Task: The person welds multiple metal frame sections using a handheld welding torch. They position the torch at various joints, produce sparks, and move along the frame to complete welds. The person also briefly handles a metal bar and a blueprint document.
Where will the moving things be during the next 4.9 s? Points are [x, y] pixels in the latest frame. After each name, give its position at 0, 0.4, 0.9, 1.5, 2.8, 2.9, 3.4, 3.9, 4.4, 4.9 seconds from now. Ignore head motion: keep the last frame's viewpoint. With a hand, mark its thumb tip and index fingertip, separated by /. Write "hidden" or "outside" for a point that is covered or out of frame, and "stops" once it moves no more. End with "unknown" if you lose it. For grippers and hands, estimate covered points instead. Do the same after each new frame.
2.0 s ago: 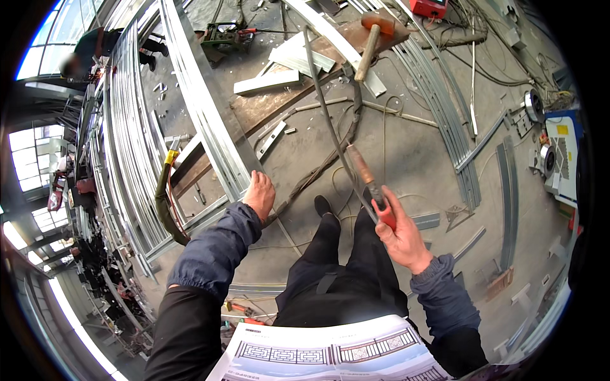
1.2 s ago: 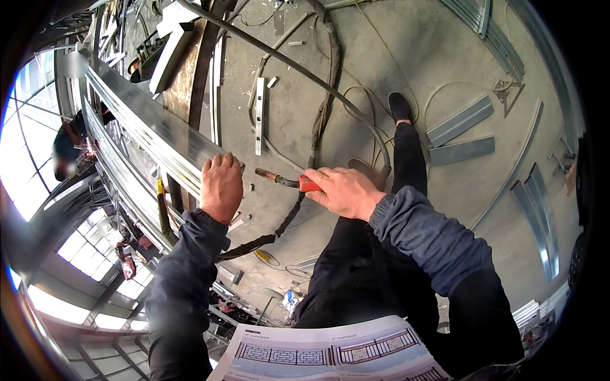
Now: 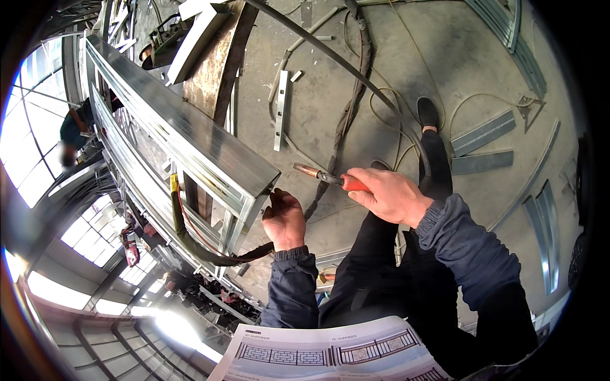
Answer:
welding torch with red handle: [343, 182] [349, 171] [347, 176] [342, 182] [345, 189] [346, 189] [343, 188] stops
left hand: [266, 203]/[270, 191] [282, 175]/[269, 172] [280, 170]/[270, 174] [259, 186]/[262, 178] [280, 191]/[267, 191] [264, 197]/[260, 191] [285, 192]/[275, 191] [279, 192]/[280, 187] [262, 203]/[273, 188] [261, 201]/[272, 190]

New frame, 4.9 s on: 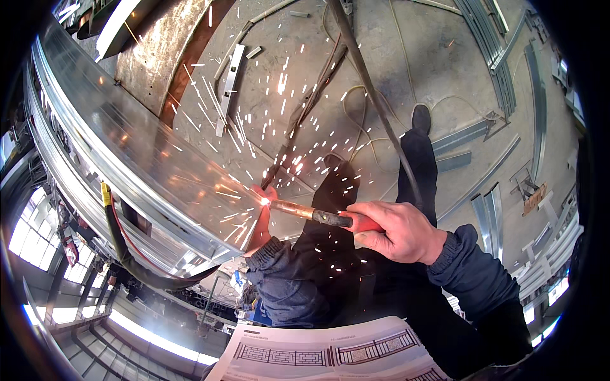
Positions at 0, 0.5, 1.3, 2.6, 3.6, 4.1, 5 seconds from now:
welding torch with red handle: [344, 221] [343, 221] [351, 214] [343, 262] [336, 254] [326, 256] [327, 252]
left hand: [215, 211]/[228, 196] [250, 190]/[245, 190] [262, 188]/[246, 196] [344, 289]/[307, 262] [370, 265]/[324, 248] [367, 264]/[314, 249] [360, 261]/[313, 244]
right hand: [356, 239]/[353, 210] [355, 240]/[353, 211] [362, 232]/[358, 205] [348, 279]/[345, 248] [337, 268]/[331, 238] [335, 267]/[328, 235] [333, 264]/[326, 233]

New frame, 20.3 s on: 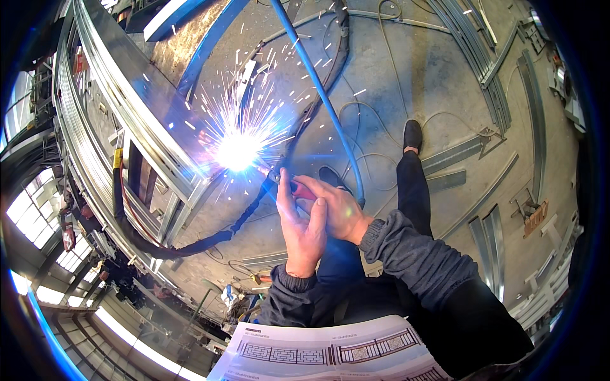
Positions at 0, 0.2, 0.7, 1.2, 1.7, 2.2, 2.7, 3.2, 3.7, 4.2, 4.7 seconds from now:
welding torch with red handle: [296, 189] [297, 189] [297, 208] [278, 250] [293, 270] [378, 325] outside [309, 299] [235, 251] [226, 242] [221, 239]
left hand: [321, 200]/[283, 174] [318, 201]/[282, 172] [318, 218]/[285, 194] [289, 264]/[266, 250] [231, 262]/[237, 257] [215, 230]/[222, 225] [220, 225]/[216, 217] [217, 235]/[223, 224] [221, 241]/[226, 237] [220, 248]/[228, 237] [220, 250]/[226, 234]
right hand: [298, 205]/[298, 178] [299, 204]/[299, 178] [311, 232]/[301, 196] [290, 270]/[284, 228] [281, 291]/[296, 250] [354, 351]/[380, 294] outside [301, 309]/[315, 297] [226, 265]/[246, 241] [216, 254]/[238, 234] [213, 251]/[231, 231]

